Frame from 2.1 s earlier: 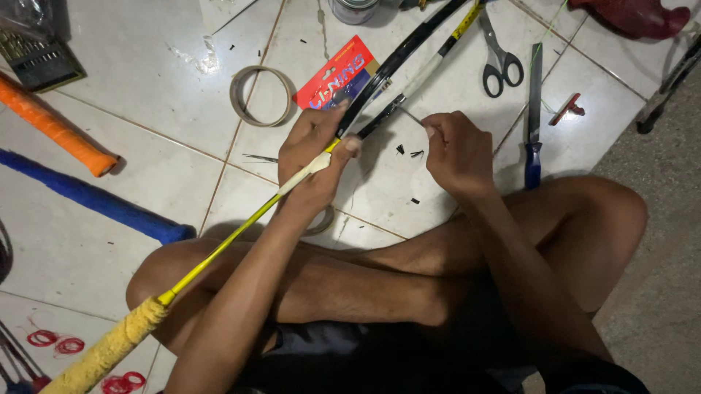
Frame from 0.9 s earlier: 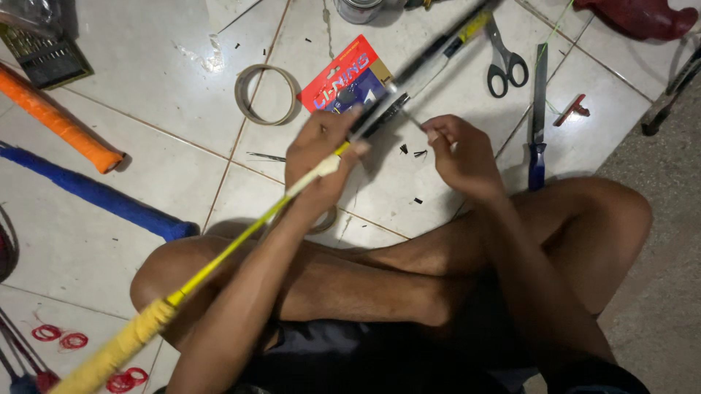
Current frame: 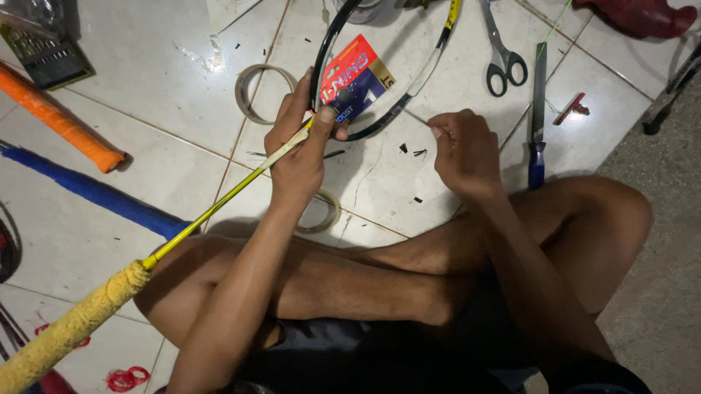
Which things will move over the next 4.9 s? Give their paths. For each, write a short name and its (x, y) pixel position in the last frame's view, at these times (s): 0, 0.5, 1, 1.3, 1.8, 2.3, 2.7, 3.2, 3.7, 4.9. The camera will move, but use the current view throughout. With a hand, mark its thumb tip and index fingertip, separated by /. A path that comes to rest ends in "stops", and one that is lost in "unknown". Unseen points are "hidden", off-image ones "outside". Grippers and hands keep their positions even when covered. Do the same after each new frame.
badminton racket with yellow grip: (288, 147) (287, 145) (302, 162) (319, 178) (278, 169) (201, 157) (168, 134) (200, 158) (280, 206) (294, 220)
small awl with brown handle: (427, 125) (430, 122) (429, 121) (424, 124) (434, 105) (407, 104) (420, 118) stops
left hand: (326, 109)/(309, 73) (325, 109)/(309, 73) (345, 127)/(333, 89) (366, 145)/(361, 112) (307, 139)/(293, 102) (161, 144)/(127, 87) (127, 139)/(108, 73) (236, 185)/(241, 181) (337, 226)/(335, 227) (300, 207)/(302, 191)
right hand: (439, 130)/(428, 125) (442, 131)/(433, 125) (439, 128)/(431, 123) (434, 129)/(428, 125) (441, 115)/(435, 109) (406, 118)/(398, 110) (456, 101)/(471, 65) (496, 221)/(465, 225) (497, 284)/(500, 275) (476, 288)/(475, 264)

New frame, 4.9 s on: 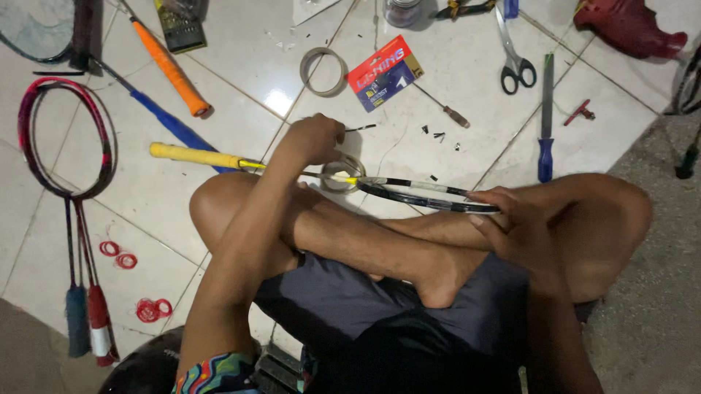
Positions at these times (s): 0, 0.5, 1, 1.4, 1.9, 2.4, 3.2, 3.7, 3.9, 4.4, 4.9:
yellowish roll of clear tape: (342, 173) (365, 88) (424, 109) (431, 102) (413, 107) hidden hidden hidden hidden hidden hidden
left hand: (335, 152)/(338, 143) (342, 95)/(334, 87) (406, 117)/(401, 116) (407, 110)/(415, 87) (422, 112)/(398, 117) (408, 89)/(406, 81) (482, 19)/(478, 29) (572, 55)/(555, 40) (573, 56)/(563, 51) (461, 17)/(474, 14) (547, 48)/(546, 16)
right hand: (471, 217)/(471, 191) (462, 233)/(464, 198) (479, 125)/(481, 77) (460, 104)/(465, 92) (587, 55)/(581, 63) (639, 44)/(642, 47) (665, 65)/(655, 60) (581, 68)/(578, 52) (579, 67)/(584, 76) outside (620, 74)/(649, 16)

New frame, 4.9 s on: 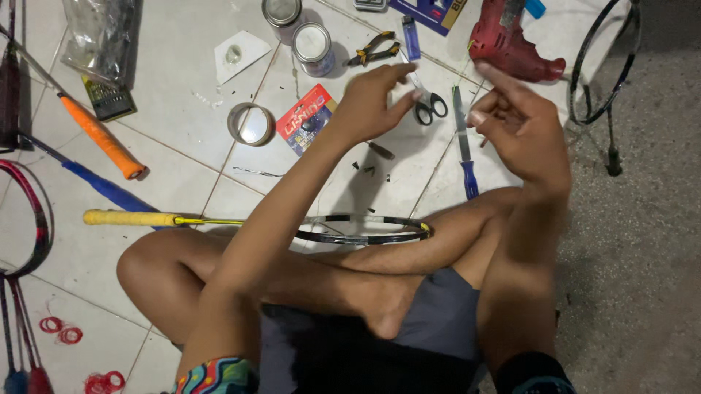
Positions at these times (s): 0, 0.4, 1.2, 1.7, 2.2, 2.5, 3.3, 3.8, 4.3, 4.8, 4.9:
left hand: (419, 94)/(416, 66) (419, 132)/(422, 116) (337, 183)/(325, 176) (319, 260)/(324, 247) (324, 259)/(328, 238) (323, 260)/(326, 239) (331, 254)/(325, 241) (331, 251)/(331, 227) (332, 243)/(335, 230) (335, 235)/(337, 224) (334, 236)/(337, 223)
right hand: (472, 115)/(480, 67) (425, 140)/(440, 70) (384, 154)/(381, 152) (356, 236)/(357, 233) (350, 231)/(355, 221) (349, 225)/(354, 220) (346, 223)/(350, 219) (348, 222)/(352, 225) (398, 227)/(401, 214) (335, 245)/(339, 242) (347, 259)/(351, 260)

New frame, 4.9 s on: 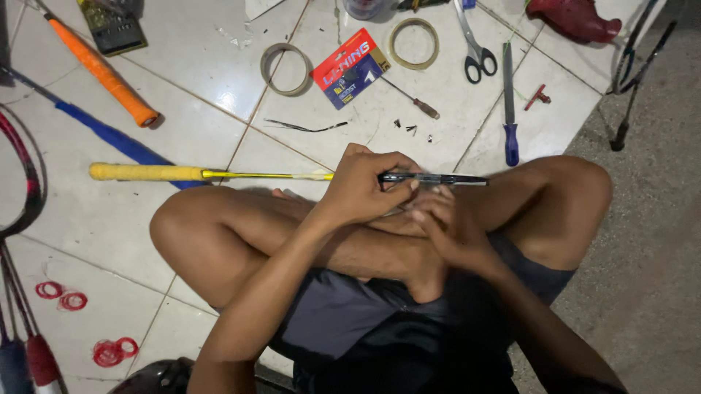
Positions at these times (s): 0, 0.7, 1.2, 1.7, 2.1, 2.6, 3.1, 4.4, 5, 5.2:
badminton racket with yellow grip: (307, 176) (308, 176) (312, 175) (313, 175) (312, 176) (314, 176) (316, 173) (320, 173) stops
left hand: (415, 188)/(419, 175) (409, 188)/(419, 180) (414, 196)/(424, 183) (415, 185)/(426, 174) (413, 183)/(424, 170) (415, 186)/(422, 174) (416, 191)/(422, 174) (414, 190)/(429, 176) stops
right hand: (412, 216)/(411, 218) (481, 87)/(462, 105) (419, 126)/(407, 143) (452, 168)/(478, 93) (428, 197)/(417, 193) (461, 163)/(459, 160) (422, 161)/(419, 165) (424, 228)/(418, 229) (491, 108)/(450, 131) (445, 112)/(420, 134)

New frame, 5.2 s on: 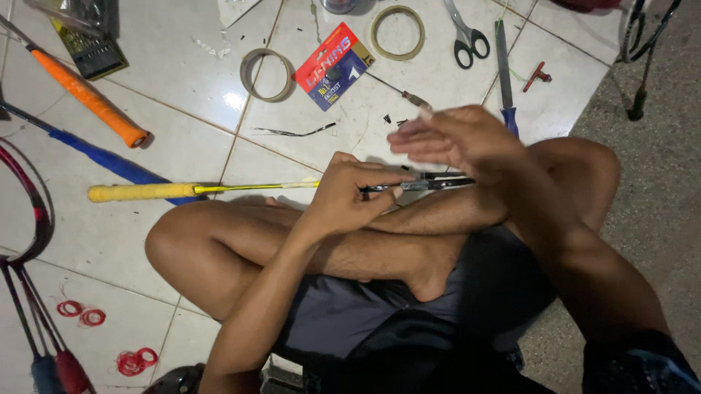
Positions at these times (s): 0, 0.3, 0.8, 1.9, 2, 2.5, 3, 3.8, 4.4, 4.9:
right hand: (422, 111)/(400, 134) (408, 128)/(394, 152) (487, 111)/(465, 52) (429, 124)/(428, 132) (416, 115)/(414, 124) (419, 145)/(427, 157) (426, 184)/(433, 162) (418, 150)/(421, 150) (417, 173)/(413, 178) (439, 199)/(443, 113)

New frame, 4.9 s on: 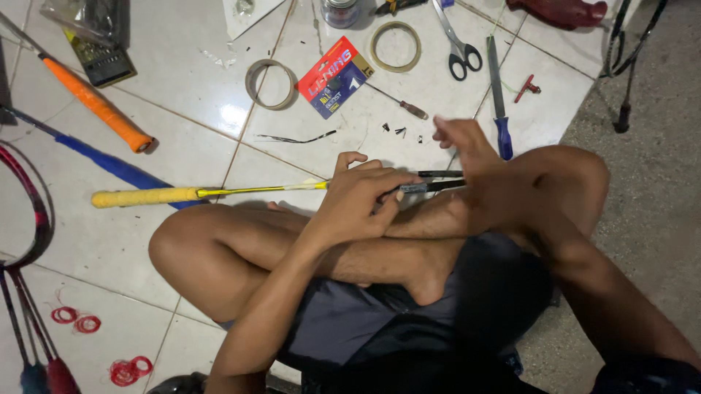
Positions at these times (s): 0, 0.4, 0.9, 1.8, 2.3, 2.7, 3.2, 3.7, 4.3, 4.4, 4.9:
left hand: (399, 198)/(420, 183) (397, 197)/(417, 183) (396, 195)/(412, 181) (396, 198)/(413, 184) (395, 203)/(408, 153) (396, 204)/(411, 162) (398, 195)/(417, 184) (399, 191)/(410, 180) (394, 198)/(406, 151) (395, 201)/(406, 153) (415, 196)/(418, 179)
right hand: (438, 200)/(441, 117) (433, 223)/(418, 217) (430, 195)/(424, 186) (424, 196)/(428, 172) (410, 192)/(414, 188) (405, 188)/(405, 191) (417, 173)/(409, 174) (421, 196)/(419, 181) (407, 189)/(407, 182) (407, 188)/(406, 182) (417, 150)/(411, 162)

